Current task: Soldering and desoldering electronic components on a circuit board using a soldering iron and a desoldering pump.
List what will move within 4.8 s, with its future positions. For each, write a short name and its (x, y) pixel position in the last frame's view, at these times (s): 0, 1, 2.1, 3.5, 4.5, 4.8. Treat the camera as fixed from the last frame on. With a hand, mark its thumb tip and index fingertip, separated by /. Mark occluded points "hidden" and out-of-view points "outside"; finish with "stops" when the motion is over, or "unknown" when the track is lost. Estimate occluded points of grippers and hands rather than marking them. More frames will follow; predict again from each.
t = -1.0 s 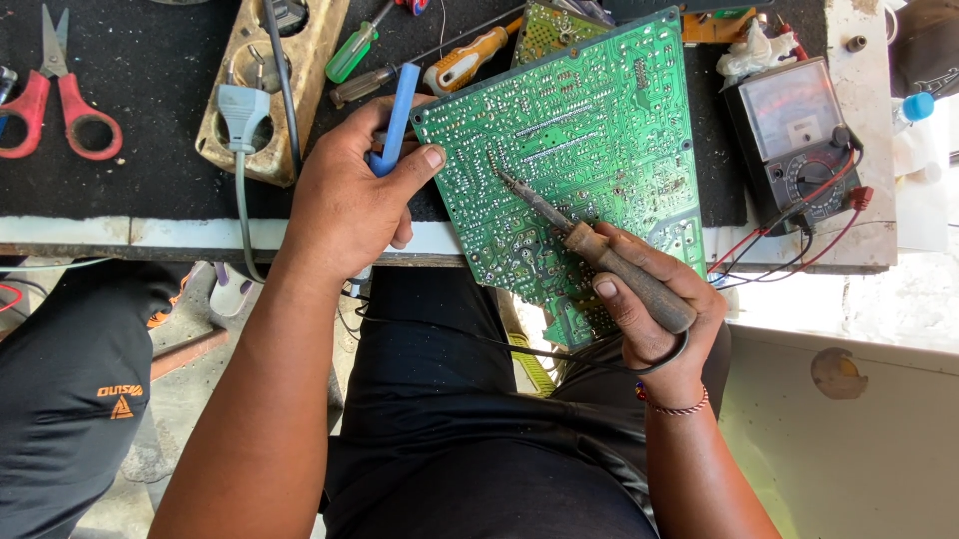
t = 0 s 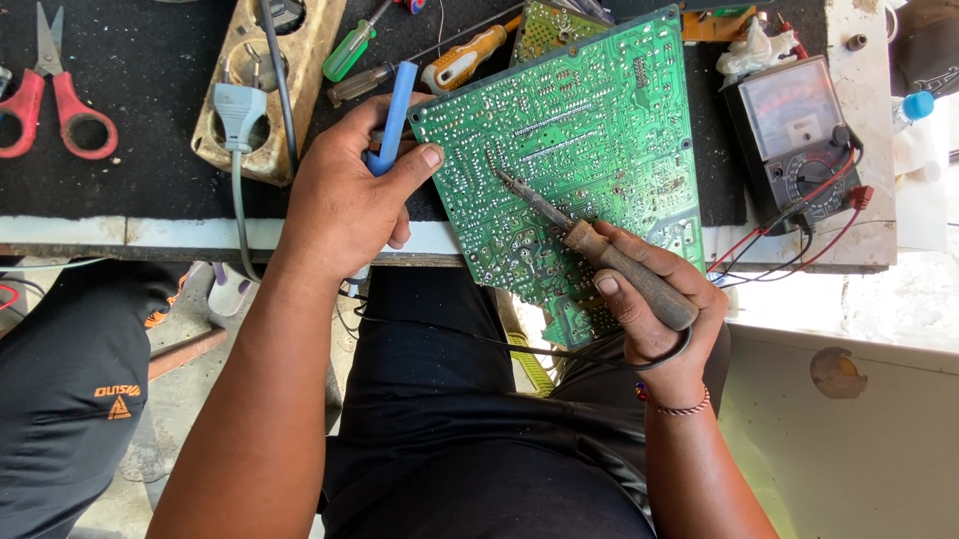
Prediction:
blue desoldering pump: (390, 141) (374, 135) (369, 136) (434, 219) (388, 129) (388, 128)
left hand: (433, 148)/(426, 104) (415, 145)/(394, 95) (451, 151)/(422, 126) (498, 200)/(489, 188) (436, 137)/(421, 117) (437, 138)/(419, 112)

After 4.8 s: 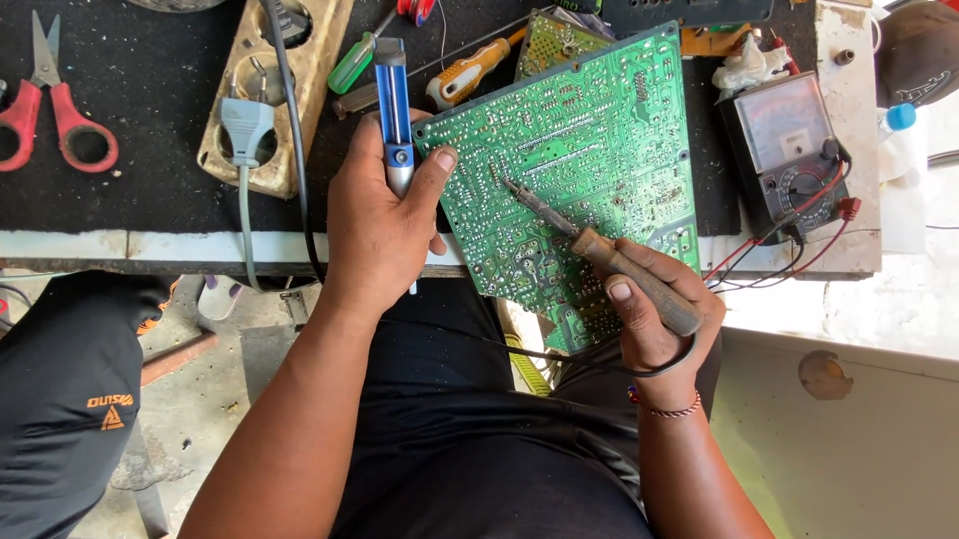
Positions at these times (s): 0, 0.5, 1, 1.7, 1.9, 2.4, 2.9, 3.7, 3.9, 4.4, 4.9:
blue desoldering pump: (397, 144) (393, 143) (281, 168) (384, 163) (403, 166) stops
left hand: (447, 154)/(428, 128) (443, 153)/(425, 123) (214, 158)/(325, 181) (430, 173)/(409, 133) (437, 176)/(423, 149) (439, 176)/(428, 135) stops

